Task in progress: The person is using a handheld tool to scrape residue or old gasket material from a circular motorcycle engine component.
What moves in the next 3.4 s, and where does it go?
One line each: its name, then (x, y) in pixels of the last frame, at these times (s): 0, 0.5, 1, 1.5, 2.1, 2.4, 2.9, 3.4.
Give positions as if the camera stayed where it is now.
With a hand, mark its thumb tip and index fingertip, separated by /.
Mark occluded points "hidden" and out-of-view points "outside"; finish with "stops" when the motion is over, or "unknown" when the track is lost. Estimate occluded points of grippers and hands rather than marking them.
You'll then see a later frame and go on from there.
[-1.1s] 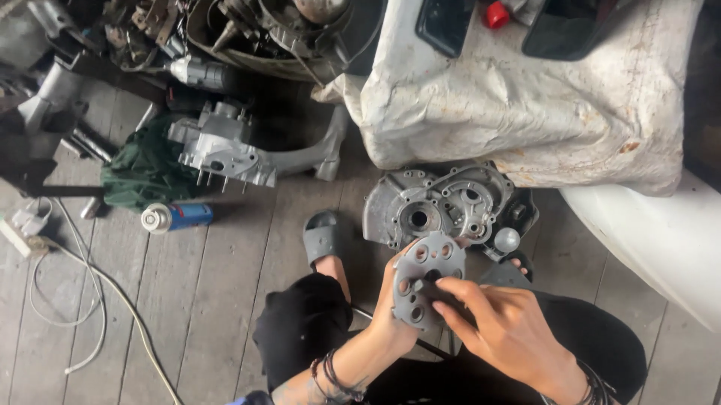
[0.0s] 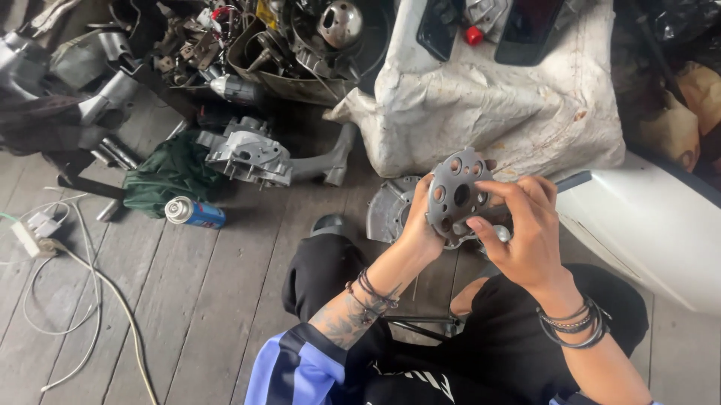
round perforated metal plate: (460, 196) (446, 181) (433, 178) stops
long flat gray scraper: (520, 202) (491, 193) (485, 174) (470, 182) (470, 185) (471, 186) (493, 172) (480, 180)
left hand: (462, 162)/(461, 159) (442, 163)/(440, 160) (431, 150)/(428, 151) (429, 151)/(423, 154) (430, 157)/(427, 154) stops
right hand: (472, 221)/(478, 188) (435, 214)/(459, 173) (423, 201)/(446, 158) (414, 208)/(440, 159) (414, 212)/(439, 165) (415, 212)/(440, 167) (428, 194)/(455, 159) (427, 198)/(452, 165)

